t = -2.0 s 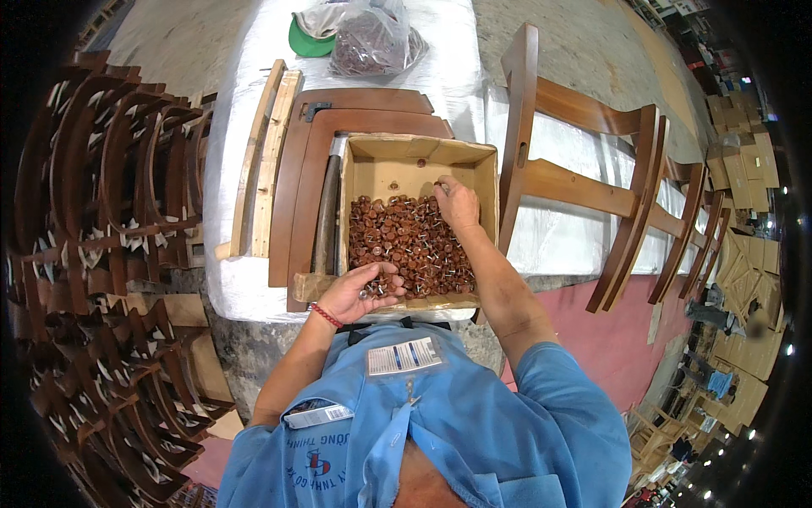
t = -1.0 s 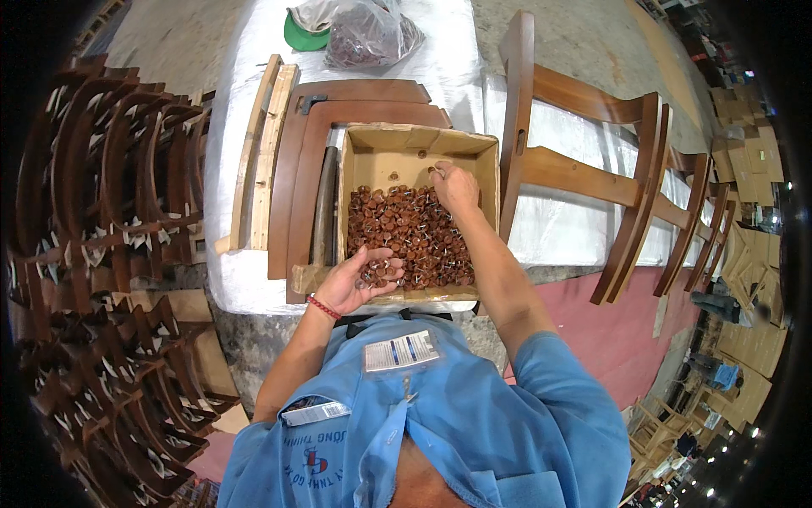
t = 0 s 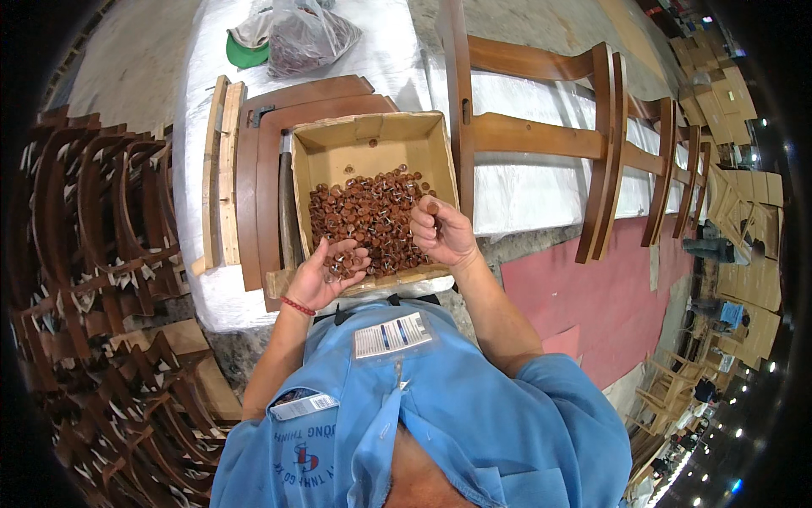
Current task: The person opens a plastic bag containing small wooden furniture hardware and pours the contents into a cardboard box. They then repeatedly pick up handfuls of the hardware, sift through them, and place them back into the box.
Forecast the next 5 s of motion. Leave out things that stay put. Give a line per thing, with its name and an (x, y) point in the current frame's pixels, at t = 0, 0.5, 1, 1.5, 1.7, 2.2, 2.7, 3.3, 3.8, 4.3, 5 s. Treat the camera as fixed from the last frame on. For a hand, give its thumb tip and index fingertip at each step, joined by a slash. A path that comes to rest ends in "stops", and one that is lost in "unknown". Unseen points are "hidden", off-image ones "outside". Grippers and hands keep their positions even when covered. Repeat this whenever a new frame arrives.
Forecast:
handful of brown furniture glides: (340, 264) (341, 263) (331, 272) (315, 282) stops
a few round brown furniture glides: (433, 210) (448, 239) hidden hidden hidden hidden hidden hidden hidden hidden (427, 187)
left hand: (323, 238)/(354, 243) (313, 236)/(352, 239) (299, 250)/(333, 246) (284, 269)/(313, 258) stops
right hand: (438, 203)/(430, 209) (441, 221)/(433, 220) (392, 230)/(384, 232) (360, 221)/(357, 215) (360, 216)/(357, 201) (400, 217)/(409, 191) (412, 213)/(409, 195) (399, 207)/(391, 191) (408, 185)/(405, 165) (394, 168)/(397, 170) (435, 184)/(429, 185)

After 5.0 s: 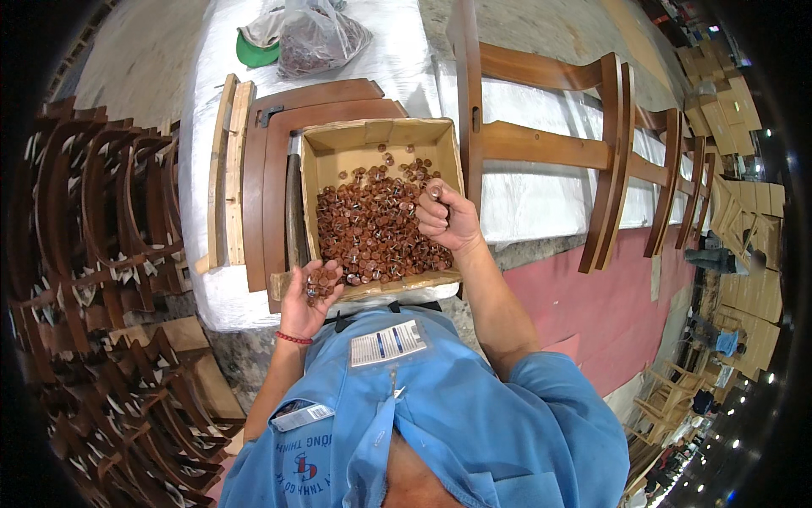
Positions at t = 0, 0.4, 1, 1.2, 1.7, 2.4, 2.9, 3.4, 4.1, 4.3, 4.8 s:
a few round brown furniture glides: (435, 194) (455, 224) (440, 232) (436, 234) (418, 238) hidden hidden hidden hidden hidden hidden
right hand: (444, 191)/(437, 192) (459, 212)/(457, 212) (445, 210)/(425, 212) (451, 205)/(421, 210) (435, 209)/(405, 214) (413, 248)/(404, 244) (401, 227)/(401, 227) (412, 215)/(412, 194) (406, 201)/(407, 178) (416, 192)/(422, 167) (410, 196)/(424, 169)

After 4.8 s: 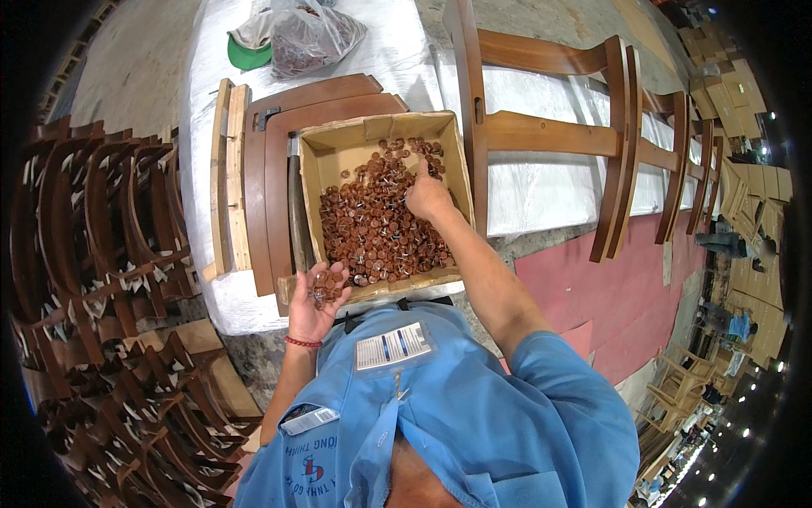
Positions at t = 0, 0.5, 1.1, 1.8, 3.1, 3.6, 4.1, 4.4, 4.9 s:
right hand: (415, 191)/(428, 163) (423, 205)/(430, 169) (400, 207)/(395, 176) (412, 182)/(411, 152) (397, 216)/(392, 184) (376, 218)/(359, 189) (370, 224)/(351, 195) (379, 208)/(371, 175) (373, 204)/(353, 186)

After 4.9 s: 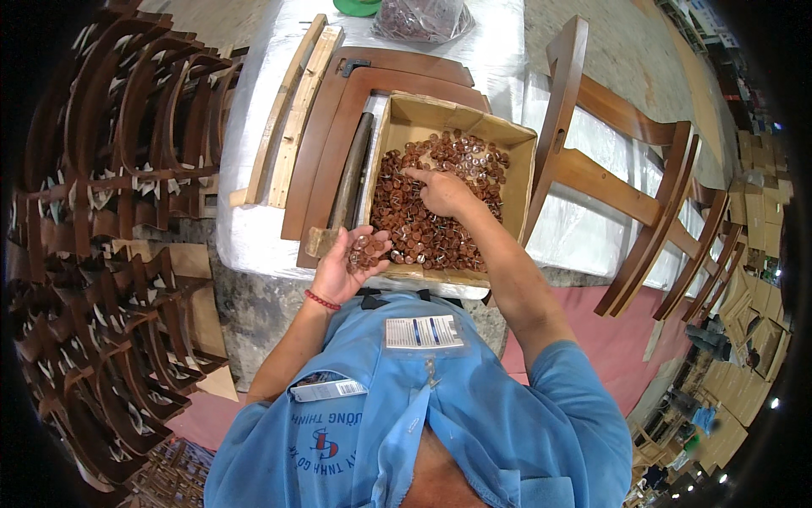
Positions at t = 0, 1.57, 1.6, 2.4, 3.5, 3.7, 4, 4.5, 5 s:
right hand: (428, 188)/(413, 164) (433, 180)/(431, 149) (434, 182)/(432, 150) (438, 197)/(437, 166) (438, 203)/(437, 172) (436, 210)/(428, 179) (448, 206)/(447, 176) (455, 207)/(458, 173) (448, 215)/(448, 184)

